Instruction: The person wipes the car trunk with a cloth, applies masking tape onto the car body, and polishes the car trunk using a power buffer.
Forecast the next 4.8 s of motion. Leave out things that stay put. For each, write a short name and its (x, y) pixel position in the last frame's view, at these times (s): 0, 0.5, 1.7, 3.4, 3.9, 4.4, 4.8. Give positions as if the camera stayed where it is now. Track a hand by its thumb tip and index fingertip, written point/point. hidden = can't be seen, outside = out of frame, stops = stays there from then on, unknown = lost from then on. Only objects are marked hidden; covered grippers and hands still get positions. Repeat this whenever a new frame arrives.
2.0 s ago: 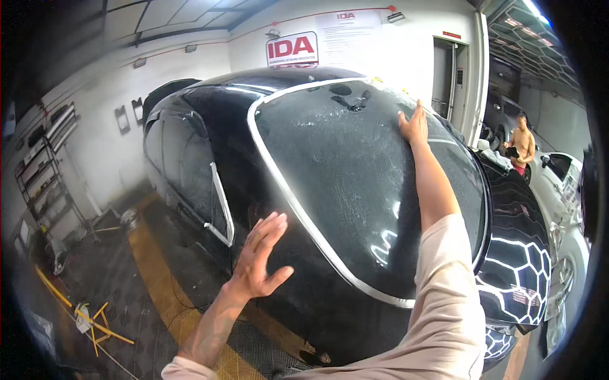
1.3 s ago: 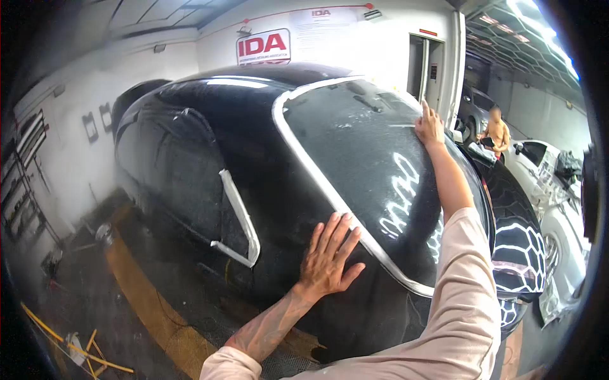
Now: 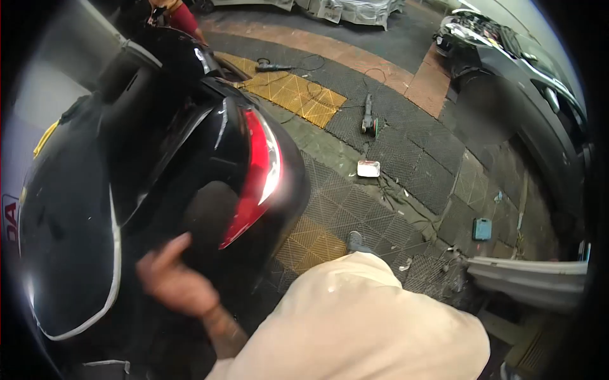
left hand: (181, 282)/(161, 255) (367, 119)/(369, 126) (250, 67)/(250, 73) unknown
right hand: (413, 292)/(420, 293) (374, 121)/(376, 118) (281, 26)/(282, 28) unknown

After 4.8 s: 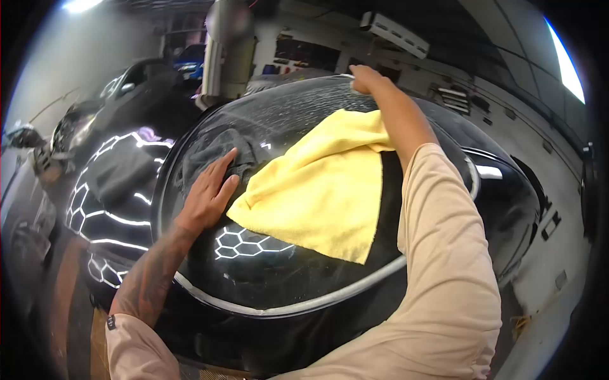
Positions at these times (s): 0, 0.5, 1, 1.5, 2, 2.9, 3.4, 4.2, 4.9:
roll of white masking tape with yellow core: (364, 85) (368, 85) (445, 103) (518, 185) (515, 208) (525, 157) (511, 242) (527, 240) (523, 242)
left hand: (236, 178)/(233, 151) (236, 180)/(228, 147) (237, 184)/(232, 147) (236, 182)/(232, 147) (436, 229)/(439, 184) (447, 224)/(445, 187) stops
right hand: (354, 80)/(351, 66) (370, 92)/(370, 76) (438, 93)/(434, 73) (519, 191)/(514, 170) (514, 217)/(510, 190) (531, 174)/(519, 138) (512, 248)/(511, 221) (528, 239)/(527, 217) (523, 242)/(522, 221)

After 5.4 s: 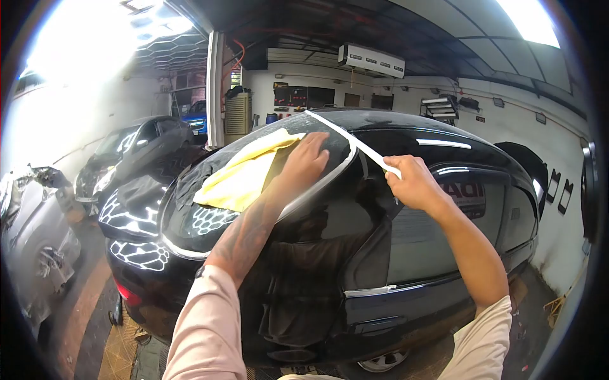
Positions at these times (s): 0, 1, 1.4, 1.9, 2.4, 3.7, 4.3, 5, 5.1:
roll of white masking tape with yellow core: (393, 172) (324, 300) (200, 360) outside (99, 335) (82, 235) (106, 225) (98, 204) (102, 205)
left hand: (325, 152)/(325, 134) (336, 181)/(353, 161) outside/(221, 356) outside (79, 325)/(77, 317) (82, 235)/(83, 236) (109, 215)/(111, 215) (120, 223)/(120, 223) (122, 226)/(122, 227)
right hand: (391, 172)/(388, 157) (325, 335)/(319, 328) (215, 377)/(205, 374) outside/(142, 379) (99, 333)/(101, 335) (81, 234)/(83, 236) (105, 223)/(109, 224) (97, 207)/(101, 206) (98, 206)/(102, 206)

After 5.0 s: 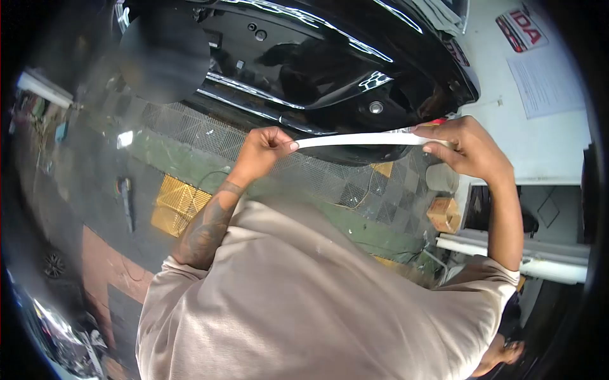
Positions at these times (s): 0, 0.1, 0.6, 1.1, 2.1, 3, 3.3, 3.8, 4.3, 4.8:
roll of white masking tape with yellow core: (438, 138) (427, 123) (432, 95) (426, 90) hidden hidden hidden (425, 73) (402, 133) (352, 191)
left hand: (296, 147)/(292, 149) (301, 142)/(299, 144) (306, 118)/(292, 117) (312, 115)/(296, 118) (345, 137)/(343, 116) (388, 124)/(384, 91) (396, 120)/(391, 87) (397, 117)/(393, 87) (396, 116)/(391, 89) (369, 146)/(373, 112)
right hand: (430, 153)/(416, 138) (436, 142)/(420, 130) (435, 112)/(411, 103) (431, 101)/(409, 93) (424, 98)/(410, 91) (417, 90)/(415, 88) (416, 87)/(408, 85) (412, 94)/(413, 88) (410, 168)/(409, 167) (362, 225)/(350, 229)

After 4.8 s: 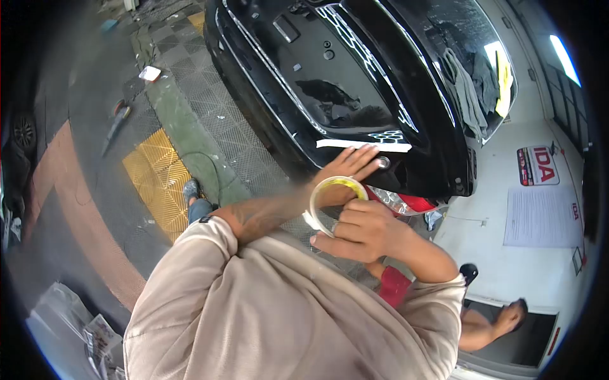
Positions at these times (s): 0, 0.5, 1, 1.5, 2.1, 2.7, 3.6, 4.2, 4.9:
roll of white masking tape with yellow core: (338, 204) (341, 219) (353, 235) (353, 223) (303, 191) (101, 100) outside outside outside
left hand: (360, 190)/(380, 160) (359, 184)/(385, 157) (369, 175)/(393, 145) (369, 167)/(397, 143) (297, 187)/(294, 189) (105, 94)/(107, 93) outside outside outside
right hand: (331, 242)/(320, 238) (337, 232)/(338, 228) (347, 233)/(348, 227) (351, 223)/(352, 214) (306, 194)/(307, 172) (99, 118)/(108, 81) (178, 2)/outside outside outside

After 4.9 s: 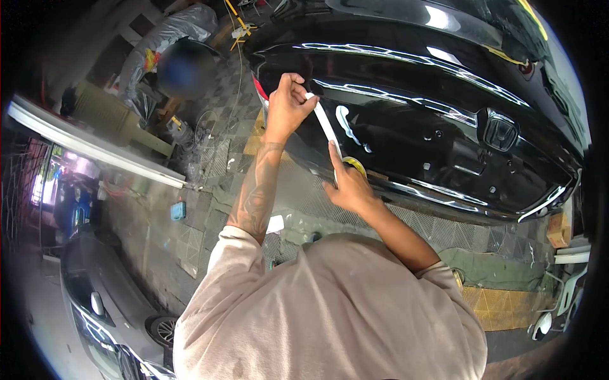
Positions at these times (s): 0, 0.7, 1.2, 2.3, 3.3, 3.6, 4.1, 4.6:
roll of white masking tape with yellow core: (352, 170) (351, 168) (352, 169) (352, 184) (362, 164) (354, 177) (351, 176) (352, 197)
left hand: (317, 98)/(301, 83) (324, 112)/(316, 109) (334, 132)/(320, 129) (350, 155)/(329, 147) (350, 151)/(329, 146) (351, 156)/(328, 153) (352, 154)/(341, 164) (345, 153)/(348, 166)
right hand: (328, 187)/(337, 142) (326, 186)/(338, 141) (331, 194)/(339, 150) (351, 163)/(354, 160) (346, 165)/(349, 165) (346, 170)/(351, 169) (338, 182)/(339, 179) (344, 196)/(347, 194)

